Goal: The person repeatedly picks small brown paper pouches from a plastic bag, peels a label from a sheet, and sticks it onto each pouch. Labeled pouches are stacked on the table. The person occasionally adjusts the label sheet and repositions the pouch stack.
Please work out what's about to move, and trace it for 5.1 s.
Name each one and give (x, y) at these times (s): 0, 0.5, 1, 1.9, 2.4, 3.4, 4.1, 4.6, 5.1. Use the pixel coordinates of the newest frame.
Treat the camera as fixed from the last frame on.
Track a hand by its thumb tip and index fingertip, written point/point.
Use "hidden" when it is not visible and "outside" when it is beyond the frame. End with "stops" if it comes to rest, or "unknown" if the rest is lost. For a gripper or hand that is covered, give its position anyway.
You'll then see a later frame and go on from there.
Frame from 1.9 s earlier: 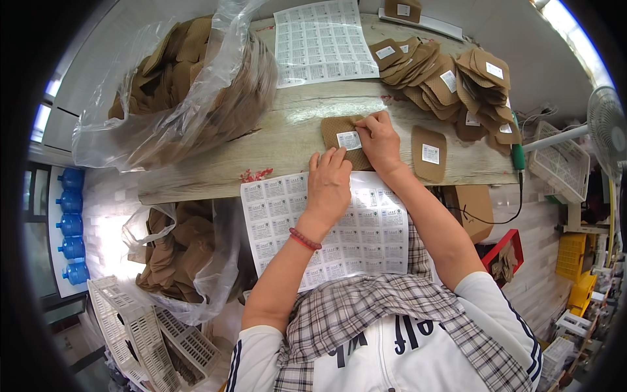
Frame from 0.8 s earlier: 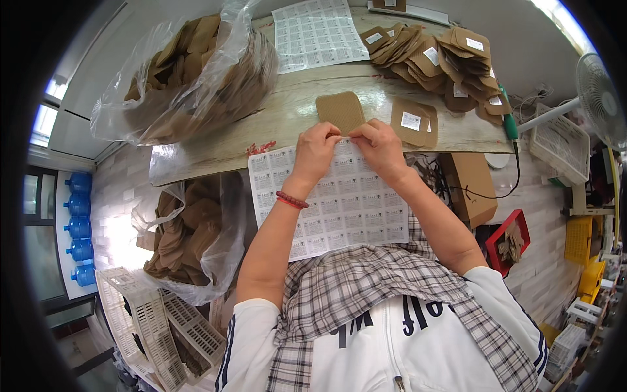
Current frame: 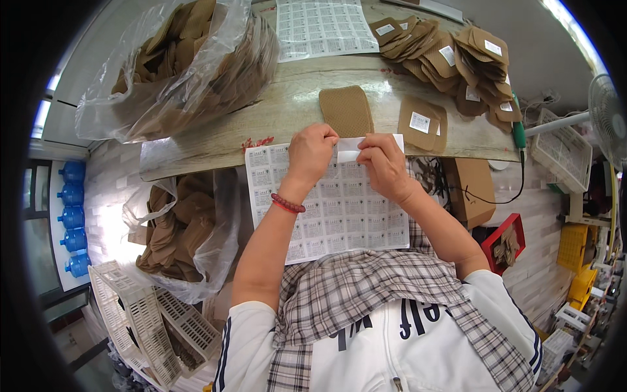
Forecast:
brown pouch: (346, 111) (346, 111) (346, 111) (343, 111) (344, 112) (363, 88) (427, 115) stops
small white label: (348, 155) (356, 103) (350, 111) (349, 115) (347, 114) (367, 89) (429, 116) stops
left hand: (334, 137)/(334, 140) (339, 140)/(341, 139) (339, 140)/(341, 139) (339, 140)/(341, 140) (340, 139)/(342, 136) (338, 135)/(339, 136) (320, 140)/(321, 137) stops
right hand: (364, 155)/(364, 155) (364, 95)/(366, 97) (359, 101)/(362, 100) (357, 104)/(360, 103) (358, 104)/(358, 97) (382, 76)/(387, 72) (348, 143)/(348, 140) (349, 148)/(345, 143) (348, 149)/(344, 145)

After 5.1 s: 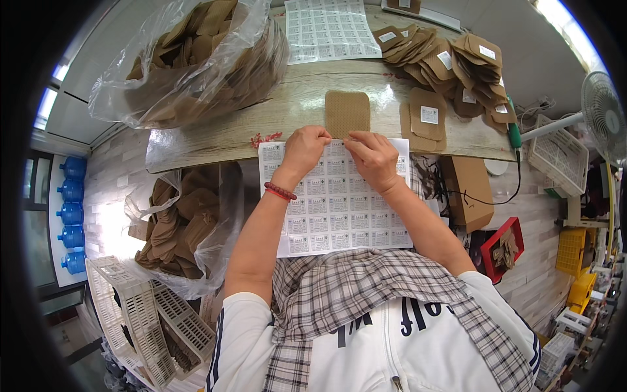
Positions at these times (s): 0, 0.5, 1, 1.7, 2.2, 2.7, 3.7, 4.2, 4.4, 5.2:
brown pouch: (347, 114) (347, 114) (347, 114) (347, 114) (347, 114) (345, 112) (343, 114) (375, 93) (418, 106) (418, 112)
small white label: (336, 146) (337, 148) (338, 154) (350, 114) (351, 116) (350, 117) (346, 118) (378, 93) (420, 107) (419, 113)
right hand: (353, 146)/(350, 142) (354, 151)/(349, 147) (354, 158)/(356, 159) (359, 106)/(361, 109) (360, 109)/(363, 110) (359, 109)/(362, 109) (360, 104)/(361, 102) (390, 78)/(392, 69) (432, 85)/(438, 71) (346, 147)/(338, 142)

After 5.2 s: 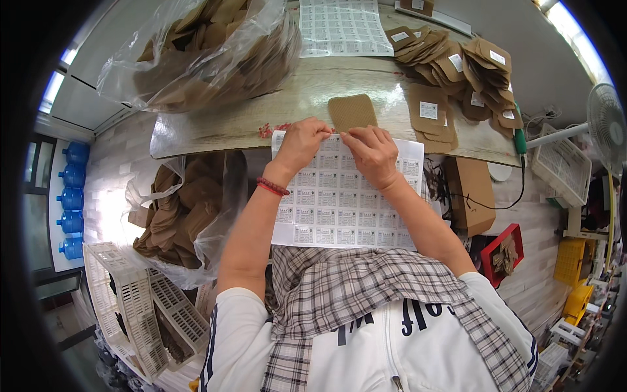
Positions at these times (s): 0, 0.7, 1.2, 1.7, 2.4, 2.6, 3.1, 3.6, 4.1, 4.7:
white label sheet: (347, 191) (347, 192) (345, 195) (355, 190) stops
brown pouch: (353, 114) (353, 114) (353, 114) (353, 114) (351, 108) (351, 108) (353, 107) (354, 109) (355, 113) (435, 113)
small white label: (333, 141) (331, 142) (329, 160) (364, 110) (356, 118) (355, 118) (353, 118) (353, 118) (353, 117) (434, 112)
left hand: (326, 133)/(328, 133) (326, 133)/(328, 134) (319, 138)/(319, 138) (343, 141)/(340, 139) (342, 141)/(339, 137) (342, 142)/(339, 137) (343, 141)/(339, 139) (344, 141)/(343, 138) (341, 139)/(336, 136) (341, 134)/(336, 133)
right hand: (353, 141)/(346, 136) (346, 142)/(344, 139) (343, 161)/(344, 162) (372, 101)/(372, 103) (362, 109)/(364, 108) (362, 110)/(365, 108) (360, 110)/(364, 108) (366, 107)/(364, 100) (367, 102)/(368, 100) (440, 89)/(444, 76)

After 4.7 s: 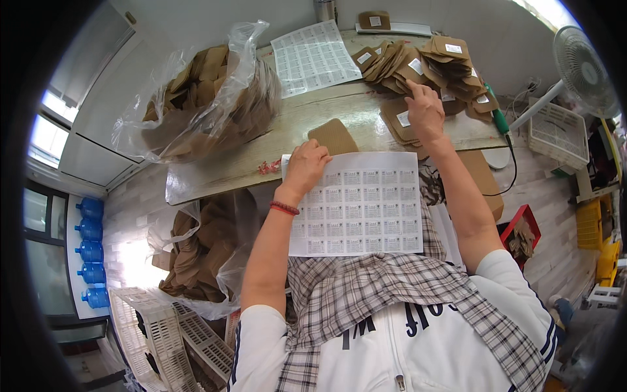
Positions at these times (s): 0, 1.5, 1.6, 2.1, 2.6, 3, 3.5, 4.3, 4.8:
small white label: hidden (306, 170) (306, 168) (334, 156) (334, 140) stops
left hand: (328, 158)/(324, 159) (302, 164)/(302, 164) (299, 168)/(299, 169) (293, 177)/(294, 173) (337, 170)/(332, 161) stops
right hand: (405, 97)/(405, 83) (319, 170)/(320, 166) (319, 171)/(320, 169) (350, 148)/(351, 147) (341, 132)/(343, 132) stops

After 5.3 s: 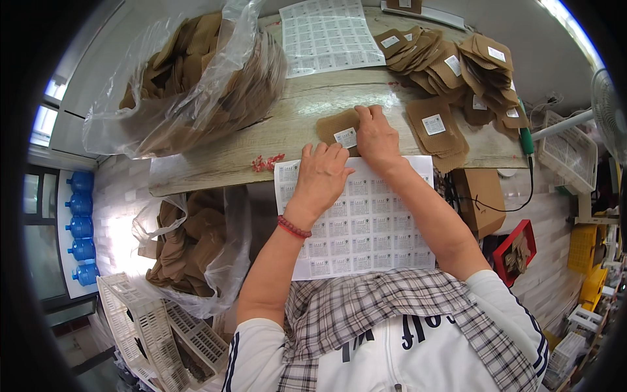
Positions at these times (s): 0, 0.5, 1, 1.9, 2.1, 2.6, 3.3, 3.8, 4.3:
brown pouch: (341, 134) (345, 132) (438, 117) (449, 131) stops
stack of brown pouches: hidden hidden hidden hidden (196, 40) (146, 56) (150, 40) (140, 48) (355, 127)
small white label: (346, 138) (350, 137) (443, 119) (450, 131) stops
left hand: (350, 171)/(346, 158) (347, 175)/(349, 152) (338, 174)/(339, 153) (191, 47)/(169, 43) (196, 45)/(176, 27) (128, 72)/(132, 24) (136, 67)/(126, 32) (166, 91)/(131, 41) (312, 127)/(327, 106)
right hand: (364, 126)/(359, 113) (358, 121)/(365, 119) (452, 102)/(458, 93) (451, 121)/(462, 113) (453, 128)/(463, 119) (452, 127)/(461, 118) (303, 96)/(303, 84) (298, 30)/(269, 53) (365, 119)/(354, 112)

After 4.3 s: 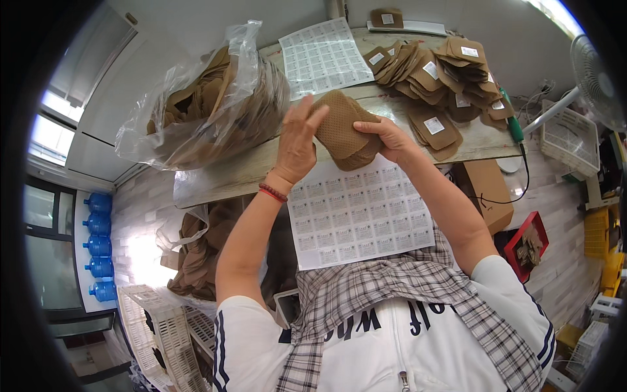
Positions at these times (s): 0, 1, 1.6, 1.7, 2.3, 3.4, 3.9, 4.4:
white label sheet: (358, 211) (358, 211) (358, 211) (358, 209) (363, 215) (387, 213) (382, 209) (383, 206)
small white label: hidden hidden hidden hidden hidden (331, 178) (330, 169) (351, 159)
left hand: (313, 135)/(323, 116) (303, 96)/(307, 96) (312, 130)/(307, 119) (294, 160)/(295, 151) (300, 188)/(301, 175) (328, 175)/(328, 176) (326, 166)/(327, 172) (320, 163)/(319, 163)
right hand: (355, 123)/(347, 120) (367, 114)/(364, 117) (371, 116)/(380, 107) (368, 141)/(371, 129) (355, 170)/(355, 165) (343, 175)/(342, 172) (341, 175)/(336, 172) (361, 152)/(364, 148)

